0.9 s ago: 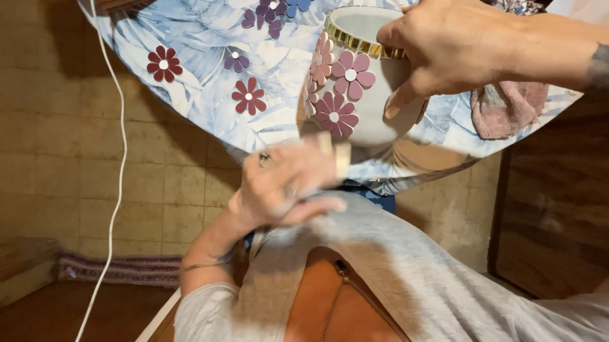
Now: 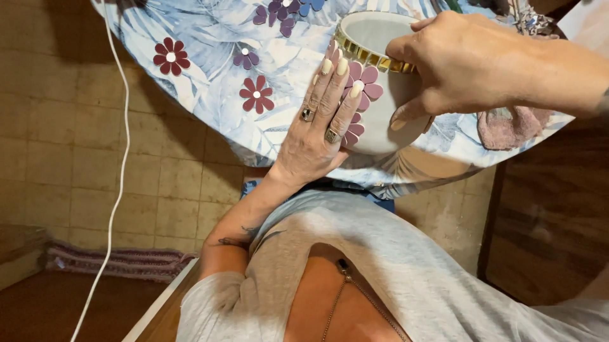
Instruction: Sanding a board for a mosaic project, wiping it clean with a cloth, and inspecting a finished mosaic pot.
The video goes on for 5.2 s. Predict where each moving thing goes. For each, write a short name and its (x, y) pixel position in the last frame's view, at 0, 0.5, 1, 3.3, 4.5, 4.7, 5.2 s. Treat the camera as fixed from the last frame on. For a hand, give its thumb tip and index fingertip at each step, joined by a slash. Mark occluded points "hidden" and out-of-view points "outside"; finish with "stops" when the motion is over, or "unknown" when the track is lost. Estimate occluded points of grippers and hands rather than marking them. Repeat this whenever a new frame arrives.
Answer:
white pot with gold mosaic rim and flowers: (379, 84) (392, 87) (399, 81) (396, 89) (378, 71) stops
left hand: (353, 124)/(358, 91) (351, 132)/(365, 97) (360, 137)/(364, 82) (384, 132)/(381, 96) (351, 111)/(375, 89) stops
right hand: (399, 132)/(426, 79) (440, 109)/(434, 74) (469, 50)/(447, 41) (299, 47)/(287, 45) (257, 97)/(252, 97) (257, 98)/(248, 101) (254, 90)/(250, 91)

